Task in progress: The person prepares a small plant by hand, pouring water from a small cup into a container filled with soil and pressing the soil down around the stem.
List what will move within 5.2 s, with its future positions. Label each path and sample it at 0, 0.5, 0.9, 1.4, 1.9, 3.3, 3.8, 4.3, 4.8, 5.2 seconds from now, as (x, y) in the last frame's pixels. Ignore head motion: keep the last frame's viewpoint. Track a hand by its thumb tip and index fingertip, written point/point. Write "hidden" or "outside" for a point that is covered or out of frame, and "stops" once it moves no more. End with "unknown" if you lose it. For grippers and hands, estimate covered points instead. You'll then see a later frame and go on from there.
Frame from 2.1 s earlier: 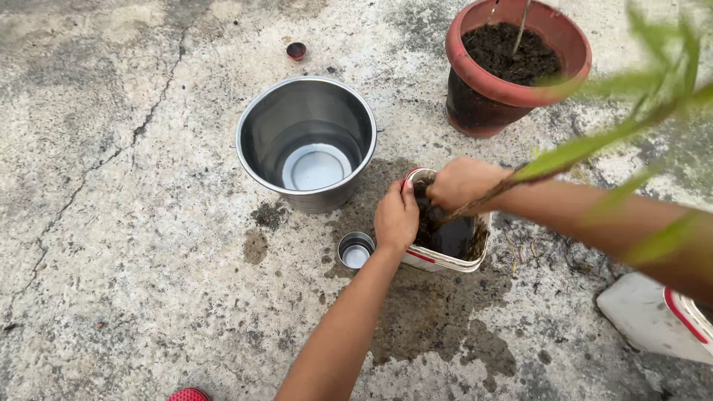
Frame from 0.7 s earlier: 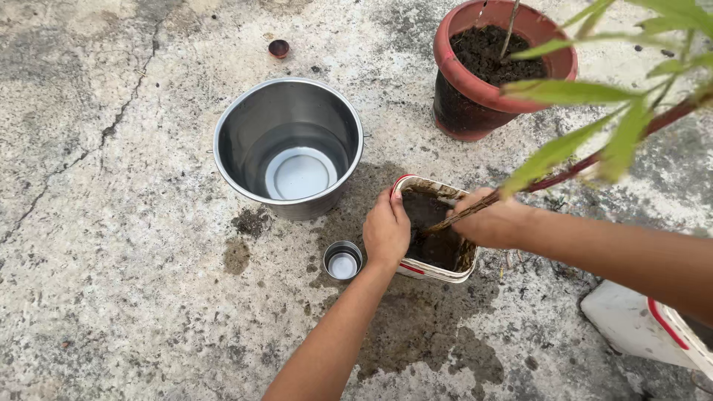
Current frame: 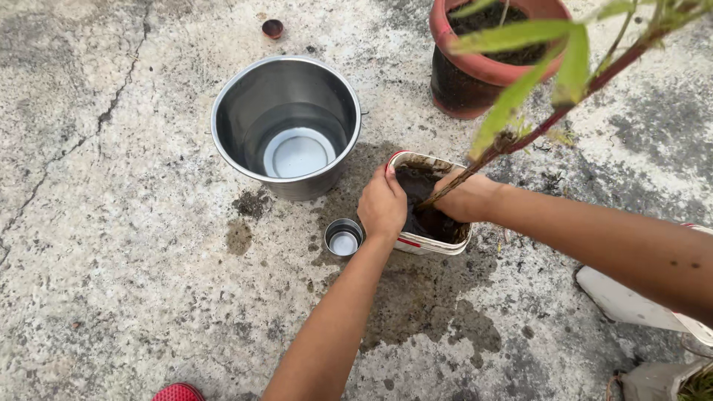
left hand: (391, 169)/(389, 166) (392, 166)/(388, 164) (394, 167)/(392, 164) (388, 167)/(386, 164) (386, 168)/(384, 165) (378, 161)/(387, 165) (388, 159)/(386, 158) (391, 163)/(389, 162) (390, 167)/(388, 165) (396, 163)/(393, 163)
right hand: (449, 204)/(450, 206) (458, 215)/(463, 213) (432, 209)/(427, 208) (461, 220)/(465, 218) (437, 228)/(438, 230) (403, 212)/(405, 214) (452, 211)/(461, 211) (442, 218)/(446, 222) (462, 216)/(470, 219) (447, 202)/(454, 205)

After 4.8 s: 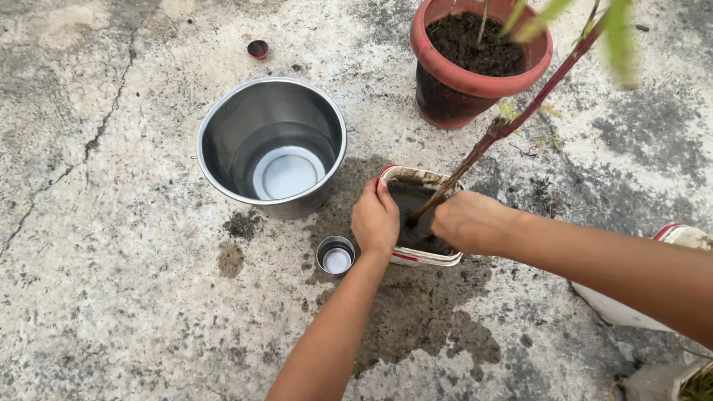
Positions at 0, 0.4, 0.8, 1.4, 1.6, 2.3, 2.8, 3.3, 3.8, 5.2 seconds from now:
left hand: (380, 181)/(378, 178) (387, 176)/(384, 176) (387, 179)/(385, 177) (380, 178)/(371, 163) (380, 178)/(375, 167) (380, 186)/(374, 177) (380, 177)/(377, 166) (376, 181)/(372, 171) (373, 179)/(370, 168) (379, 177)/(377, 168)
right hand: (455, 227)/(464, 229) (440, 211)/(447, 214) (442, 209)/(443, 210) (435, 209)/(441, 208) (468, 191)/(471, 190) (436, 222)/(437, 224) (447, 229)/(453, 231) (435, 230)/(441, 232) (430, 229)/(437, 231) (426, 210)/(432, 214)

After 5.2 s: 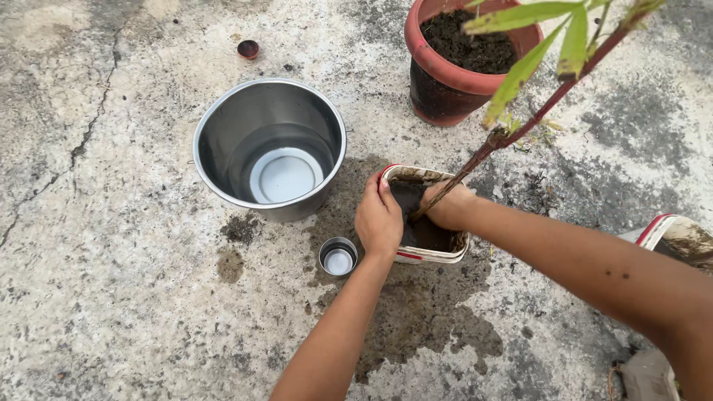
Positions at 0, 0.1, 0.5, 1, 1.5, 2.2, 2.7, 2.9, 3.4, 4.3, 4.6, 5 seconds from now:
right hand: (431, 209)/(437, 213) (438, 206)/(442, 206) (461, 175)/(473, 172) (407, 203)/(410, 194) (474, 180)/(471, 173) (425, 214)/(433, 207) (474, 190)/(476, 188) (444, 198)/(448, 198) (425, 204)/(437, 201) (438, 212)/(443, 212) (485, 215)/(490, 218) (436, 224)/(435, 226)

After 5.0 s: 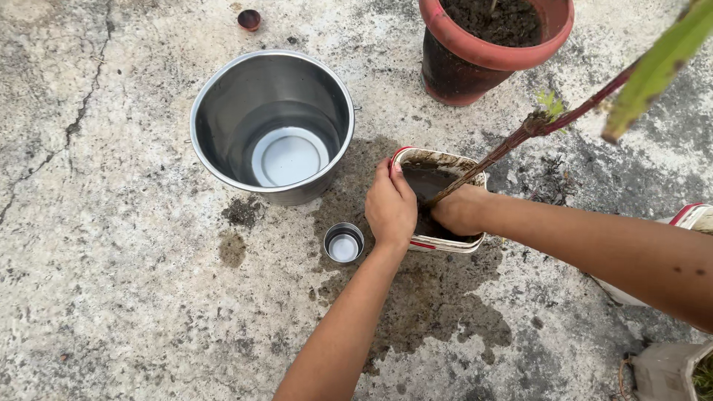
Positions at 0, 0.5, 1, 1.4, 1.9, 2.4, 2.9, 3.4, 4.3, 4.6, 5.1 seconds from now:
left hand: (396, 166)/(388, 158) (396, 172)/(392, 167) (391, 167)/(392, 163) (395, 168)/(395, 165) (400, 164)/(403, 161) (394, 162)/(397, 161) (402, 163)/(408, 160) (395, 164)/(400, 160) (405, 165)/(406, 163) (396, 163)/(401, 160) (406, 172)/(403, 170)
right hand: (441, 213)/(439, 215) (479, 226)/(498, 229) (425, 225)/(432, 227) (410, 221)/(411, 222) (444, 215)/(449, 215) (422, 216)/(421, 216) (444, 209)/(457, 210) (417, 222)/(415, 223) (442, 211)/(447, 213) (416, 219)/(422, 223) (426, 231)/(429, 232)

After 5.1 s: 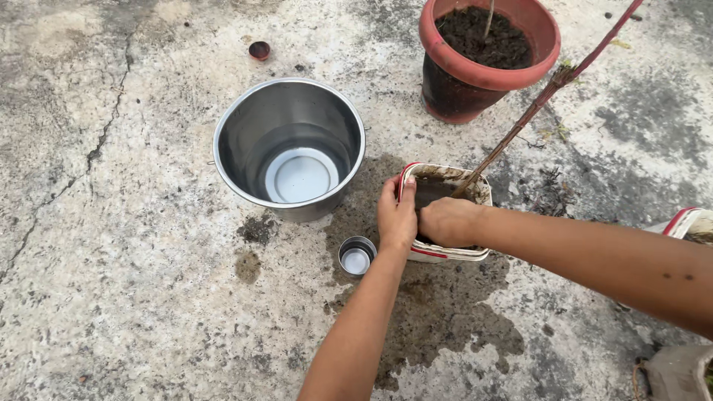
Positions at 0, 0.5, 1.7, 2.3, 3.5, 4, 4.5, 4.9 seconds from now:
left hand: (411, 177)/(408, 176) (406, 168)/(406, 166) (420, 180)/(413, 151) (415, 190)/(411, 153) (409, 176)/(402, 154) (412, 176)/(402, 158) stops
right hand: (434, 233)/(437, 234) (421, 222)/(424, 222) (451, 218)/(456, 220) (472, 206)/(478, 211) (456, 218)/(458, 221) (468, 222)/(468, 225) (432, 222)/(437, 225) (409, 223)/(413, 218)

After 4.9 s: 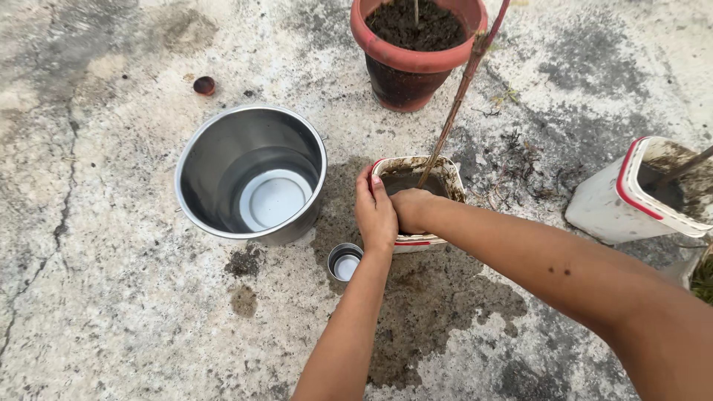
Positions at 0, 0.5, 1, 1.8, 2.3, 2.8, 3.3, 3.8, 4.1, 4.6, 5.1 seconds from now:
right hand: (393, 225)/(395, 220) (420, 182)/(430, 179) (396, 213)/(401, 211) (410, 214)/(418, 216) (399, 219)/(406, 219) (426, 217)/(431, 220) (403, 222)/(404, 220) (422, 206)/(430, 205) (392, 219)/(399, 219) (417, 206)/(422, 206) (400, 226)/(405, 225)

